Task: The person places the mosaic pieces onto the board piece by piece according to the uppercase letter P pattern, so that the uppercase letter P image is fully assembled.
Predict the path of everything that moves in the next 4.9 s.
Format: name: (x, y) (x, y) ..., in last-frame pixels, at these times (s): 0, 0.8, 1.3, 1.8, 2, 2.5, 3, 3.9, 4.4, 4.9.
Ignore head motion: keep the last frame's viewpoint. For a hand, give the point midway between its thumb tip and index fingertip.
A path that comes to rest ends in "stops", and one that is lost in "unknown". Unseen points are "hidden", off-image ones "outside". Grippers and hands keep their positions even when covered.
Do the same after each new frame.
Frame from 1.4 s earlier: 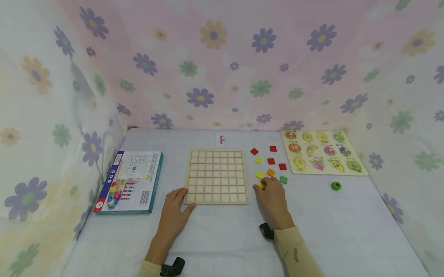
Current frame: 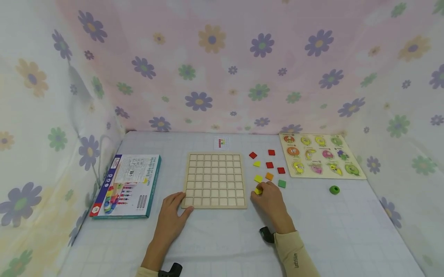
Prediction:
yellow mosaic tile: (257, 191) (258, 188) (257, 186) (257, 191) (257, 191) (258, 190) (256, 188) (233, 166) (225, 163) (221, 162)
right hand: (259, 193) (260, 190) (258, 188) (257, 194) (257, 194) (260, 193) (258, 191) (234, 168) (226, 165) (223, 166)

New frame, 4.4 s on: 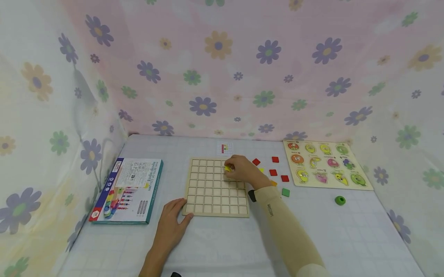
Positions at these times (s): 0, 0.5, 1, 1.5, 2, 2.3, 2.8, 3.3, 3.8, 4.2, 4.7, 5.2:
right hand: (229, 171) (226, 172) (224, 171) (224, 171) (224, 169) (232, 165) (260, 169) (279, 181) (279, 186) (278, 187) (277, 188) (276, 183)

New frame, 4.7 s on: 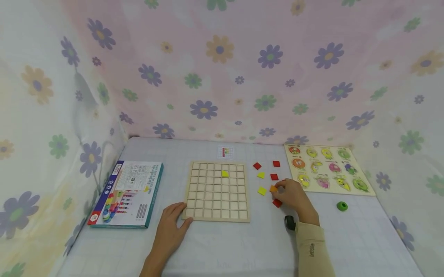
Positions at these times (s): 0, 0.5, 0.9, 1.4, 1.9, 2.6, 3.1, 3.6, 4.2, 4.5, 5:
orange square tile: (273, 189) (273, 185) (265, 178) (249, 172) (233, 172) (219, 173) stops
right hand: (278, 192) (277, 187) (270, 180) (253, 176) (236, 174) (224, 175) (221, 175) (221, 175) (219, 174) (219, 174) (226, 172)

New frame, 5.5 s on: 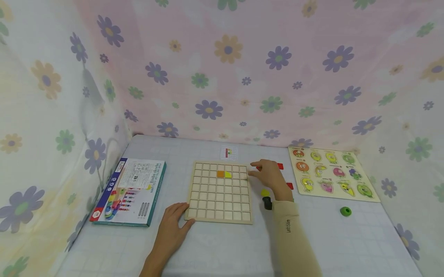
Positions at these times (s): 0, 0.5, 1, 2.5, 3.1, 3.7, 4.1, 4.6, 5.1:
red square tile: (278, 179) (278, 179) (278, 179) (277, 180) (269, 175) (256, 173) (248, 172) (236, 172) (225, 172)
right hand: (254, 169) (279, 177) (284, 180) (284, 184) (276, 178) (262, 176) (254, 174) (242, 175) (230, 174)

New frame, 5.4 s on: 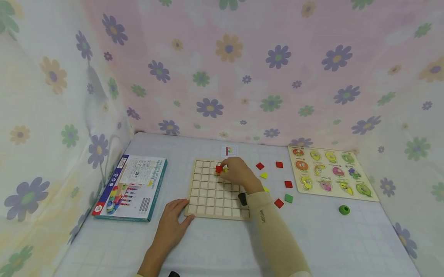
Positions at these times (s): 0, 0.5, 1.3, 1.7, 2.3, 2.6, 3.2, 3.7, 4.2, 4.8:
right hand: (225, 172) (220, 172) (218, 172) (218, 171) (217, 171) (223, 169) (252, 170) (285, 177) (296, 185) (295, 186)

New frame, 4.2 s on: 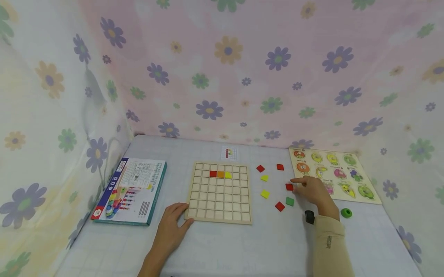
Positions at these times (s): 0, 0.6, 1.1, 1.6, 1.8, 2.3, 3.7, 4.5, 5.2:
red square tile: (289, 187) (289, 187) (290, 187) (289, 183) (287, 182) (277, 179) (230, 177) (215, 179) (212, 180)
right hand: (297, 187) (296, 188) (296, 190) (294, 187) (293, 185) (283, 182) (236, 180) (221, 182) (218, 181)

